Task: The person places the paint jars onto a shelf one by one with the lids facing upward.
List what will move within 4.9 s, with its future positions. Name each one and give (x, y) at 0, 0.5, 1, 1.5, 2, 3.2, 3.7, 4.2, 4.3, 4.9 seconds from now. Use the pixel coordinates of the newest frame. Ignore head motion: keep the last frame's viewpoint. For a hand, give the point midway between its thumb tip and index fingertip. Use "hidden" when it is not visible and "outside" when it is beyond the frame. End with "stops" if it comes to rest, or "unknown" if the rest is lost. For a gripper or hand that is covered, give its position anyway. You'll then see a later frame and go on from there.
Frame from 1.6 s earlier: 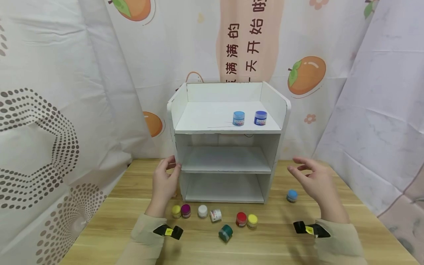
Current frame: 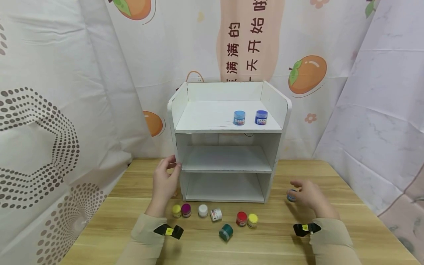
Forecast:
light blue paint jar: (291, 195) (292, 195) (292, 195) (291, 195) (292, 195) (291, 194) (291, 189) (291, 185) stops

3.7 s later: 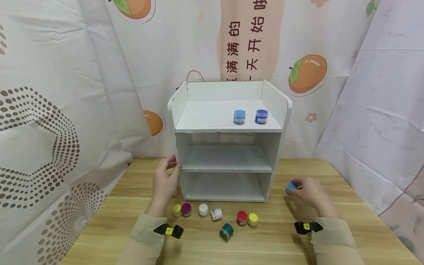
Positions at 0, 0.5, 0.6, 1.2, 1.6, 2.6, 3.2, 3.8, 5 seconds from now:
light blue paint jar: (291, 188) (291, 184) (291, 184) (289, 185) (285, 185) (266, 188) (251, 192) (241, 193) (232, 161)
right hand: (295, 188) (294, 185) (294, 184) (290, 186) (286, 187) (268, 188) (254, 193) (242, 194) (234, 162)

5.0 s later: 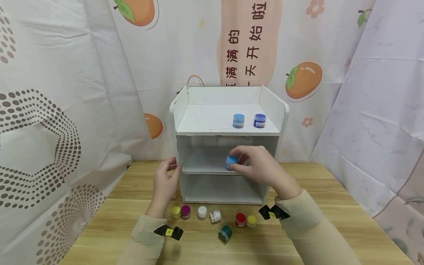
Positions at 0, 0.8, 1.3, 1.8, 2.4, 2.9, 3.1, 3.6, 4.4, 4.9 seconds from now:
light blue paint jar: (231, 163) (227, 135) (223, 125) (221, 124) (220, 124) (219, 123) (217, 122) stops
right hand: (233, 164) (229, 135) (225, 124) (222, 123) (226, 119) (224, 120) (223, 119) (222, 118) (222, 118) (223, 114)

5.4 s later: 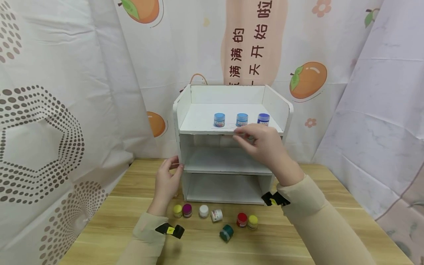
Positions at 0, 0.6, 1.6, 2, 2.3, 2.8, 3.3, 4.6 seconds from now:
right hand: (238, 136) (250, 167) (260, 188) (263, 191) (265, 194) (259, 201) (255, 213) (257, 219)

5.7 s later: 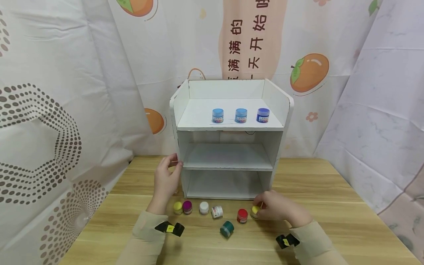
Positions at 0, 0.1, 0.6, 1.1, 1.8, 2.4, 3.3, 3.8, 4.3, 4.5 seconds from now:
yellow paint jar: (255, 211) (255, 211) (255, 210) (255, 211) (255, 211) (254, 202) (249, 192) (244, 190) (234, 181) (232, 176)
right hand: (261, 213) (261, 213) (260, 212) (260, 214) (260, 213) (258, 205) (253, 195) (247, 192) (239, 182) (236, 177)

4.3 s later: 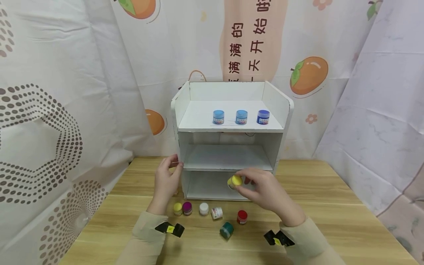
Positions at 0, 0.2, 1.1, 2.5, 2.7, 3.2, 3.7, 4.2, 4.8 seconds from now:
yellow paint jar: (235, 182) (232, 177) (217, 144) (200, 117) (199, 118) (197, 119) stops
right hand: (239, 183) (237, 178) (221, 145) (202, 116) (200, 117) (197, 117) (200, 116) (200, 115) (199, 112)

